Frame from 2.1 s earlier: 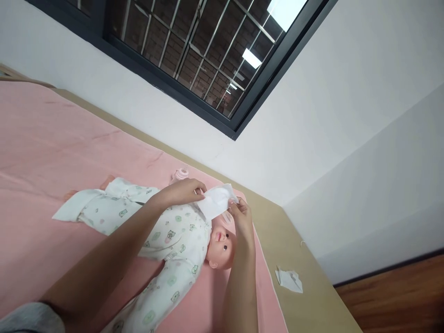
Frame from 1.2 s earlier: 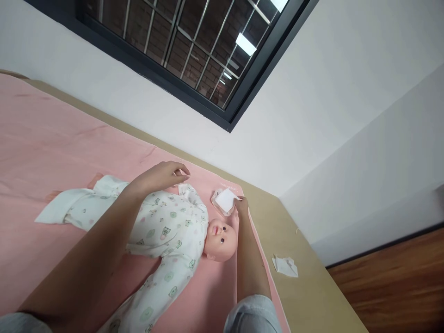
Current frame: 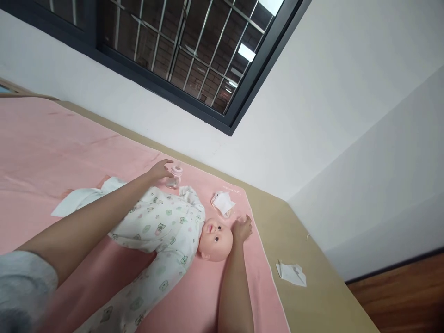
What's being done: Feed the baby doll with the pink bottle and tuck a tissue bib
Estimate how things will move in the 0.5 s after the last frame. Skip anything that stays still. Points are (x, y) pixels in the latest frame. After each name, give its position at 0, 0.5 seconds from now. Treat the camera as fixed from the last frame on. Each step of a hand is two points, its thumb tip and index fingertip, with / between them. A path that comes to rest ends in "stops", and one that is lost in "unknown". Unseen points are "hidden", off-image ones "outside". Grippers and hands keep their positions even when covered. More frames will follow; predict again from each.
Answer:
clear bottle cap: (241, 219) (257, 217)
left hand: (174, 176)/(174, 163) (183, 176)/(180, 165)
right hand: (240, 220)/(247, 215) (253, 211)/(265, 216)

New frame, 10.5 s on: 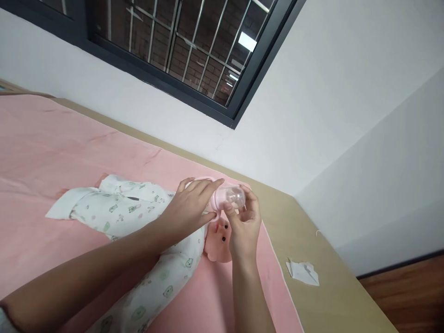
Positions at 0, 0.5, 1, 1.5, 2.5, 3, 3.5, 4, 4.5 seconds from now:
pink baby bottle: (215, 199) (209, 201) (207, 203) (200, 188) (182, 172) (177, 174) (174, 173) (175, 169) (175, 169)
clear bottle cap: (235, 197) (228, 199) (225, 203) (260, 194) (254, 217) (253, 217) (252, 216) hidden hidden
left hand: (212, 206)/(222, 184) (201, 206)/(214, 194) (199, 206)/(212, 196) (193, 197)/(204, 180) (186, 176)/(185, 167) (177, 178)/(178, 168) (175, 177)/(177, 162) (186, 167)/(190, 152) (212, 181)/(215, 177)
right hand: (227, 200)/(240, 185) (220, 203)/(228, 188) (219, 205)/(225, 190) (254, 194)/(263, 184) (253, 213)/(259, 211) (252, 213)/(252, 210) (252, 214)/(250, 209) (243, 216)/(235, 206) (240, 217)/(235, 203)

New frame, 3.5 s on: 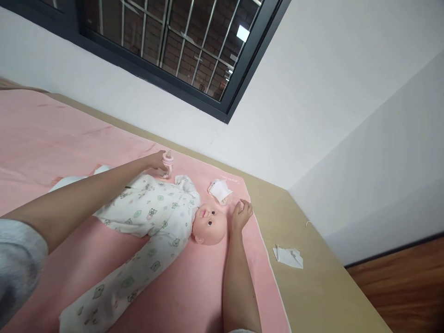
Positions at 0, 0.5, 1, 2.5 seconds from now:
white tissue: (220, 191) (220, 191) (220, 191) (226, 183)
left hand: (167, 168)/(169, 154) (175, 157)/(180, 144) (198, 168)/(202, 166) (193, 168)/(195, 166)
right hand: (241, 203)/(240, 199) (233, 205)/(226, 196) (231, 206)/(226, 193) (230, 191)/(234, 182)

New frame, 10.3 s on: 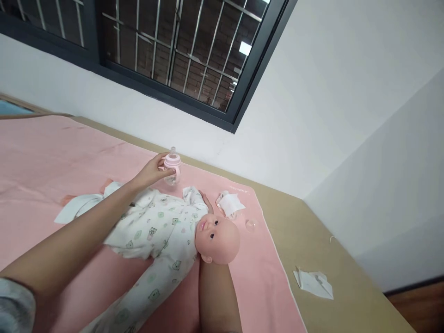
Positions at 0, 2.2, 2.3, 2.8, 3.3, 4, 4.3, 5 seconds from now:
white tissue: (230, 203) (230, 203) (230, 203) (230, 203) (233, 204) (203, 202) (182, 213) (190, 203)
left hand: (177, 171)/(174, 155) (239, 223)/(232, 229) (238, 224)/(229, 234) (240, 232)/(228, 238) (223, 220)/(221, 221) (206, 199)/(210, 171) (196, 205)/(205, 186) (194, 207)/(195, 200)

